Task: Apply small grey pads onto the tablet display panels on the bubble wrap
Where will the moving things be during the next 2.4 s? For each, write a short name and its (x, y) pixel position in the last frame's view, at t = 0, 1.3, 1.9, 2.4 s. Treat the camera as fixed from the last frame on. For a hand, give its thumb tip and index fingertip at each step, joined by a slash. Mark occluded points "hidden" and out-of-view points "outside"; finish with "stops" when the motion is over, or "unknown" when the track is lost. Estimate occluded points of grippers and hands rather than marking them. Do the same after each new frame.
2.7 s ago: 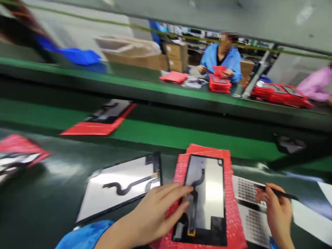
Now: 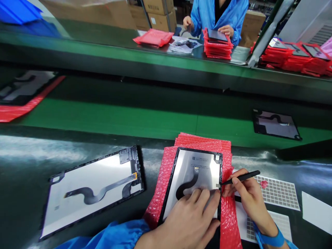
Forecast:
black tweezers: (241, 178) (274, 218) (274, 213) (241, 185)
tablet display panel with flex cable: (193, 190) (193, 190) (191, 199) (196, 197)
left hand: (212, 221)/(216, 193) (213, 210)/(218, 186) (164, 189)/(167, 177) (168, 190)/(170, 170)
right hand: (233, 176)/(231, 182) (265, 214)/(261, 215) (267, 210)/(263, 215) (233, 184)/(229, 185)

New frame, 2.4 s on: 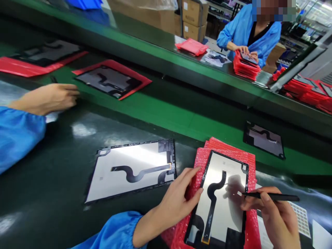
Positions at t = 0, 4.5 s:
black tweezers: (270, 196) (304, 200)
tablet display panel with flex cable: (220, 199) (159, 92)
tablet display panel with flex cable: (265, 140) (218, 194)
left hand: (198, 186)/(201, 168) (201, 203)/(195, 184)
right hand: (262, 193)/(255, 194) (308, 201)/(294, 191)

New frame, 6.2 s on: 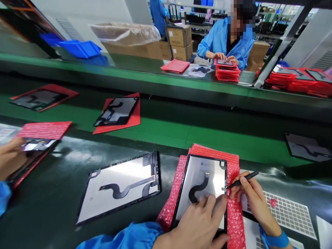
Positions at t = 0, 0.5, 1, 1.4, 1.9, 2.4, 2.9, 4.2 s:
black tweezers: (243, 180) (242, 180) (242, 180) (242, 180) (283, 233) (284, 248) (286, 243) (209, 171)
left hand: (223, 240)/(224, 197) (222, 242)/(223, 197) (222, 244)/(223, 198) (223, 243)/(223, 194) (223, 224)/(223, 190) (228, 220)/(226, 190) (224, 226)/(224, 190) (221, 218)/(214, 217)
right hand: (241, 176)/(237, 182) (240, 177)/(235, 183) (240, 177)/(235, 183) (239, 176)/(235, 182) (280, 231)/(273, 228) (276, 242)/(271, 243) (276, 238)/(274, 242) (201, 167)/(207, 174)

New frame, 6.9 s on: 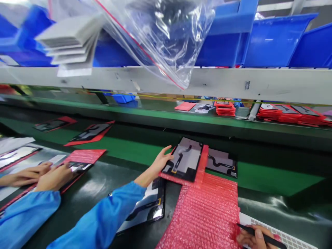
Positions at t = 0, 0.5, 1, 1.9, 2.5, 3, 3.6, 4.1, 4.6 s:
black tweezers: hidden hidden (275, 235) (268, 224) (271, 221) (245, 212) (244, 212) (244, 212) outside
tablet display panel with flex cable: (183, 159) (168, 149) (158, 150) stops
tablet display panel with flex cable: (220, 162) (220, 162) (205, 149) (205, 196) (204, 231) stops
red bubble wrap sleeve: (187, 163) (172, 151) (160, 151) stops
left hand: (176, 152)/(174, 149) (185, 148)/(183, 148) (194, 140)/(194, 141) unknown

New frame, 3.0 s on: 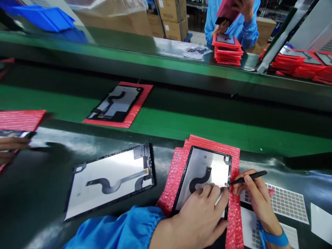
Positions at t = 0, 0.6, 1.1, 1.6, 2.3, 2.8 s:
black tweezers: (248, 178) (248, 178) (248, 177) (284, 225) (281, 237) (287, 233)
left hand: (227, 223)/(225, 191) (226, 224)/(225, 190) (225, 222)/(226, 188) (221, 218)/(224, 185) (226, 220)/(225, 184) (225, 248)/(225, 197)
right hand: (245, 176)/(240, 181) (244, 176)/(240, 181) (248, 175)/(243, 177) (277, 222)/(273, 220) (274, 232)/(268, 230) (287, 228)/(279, 230)

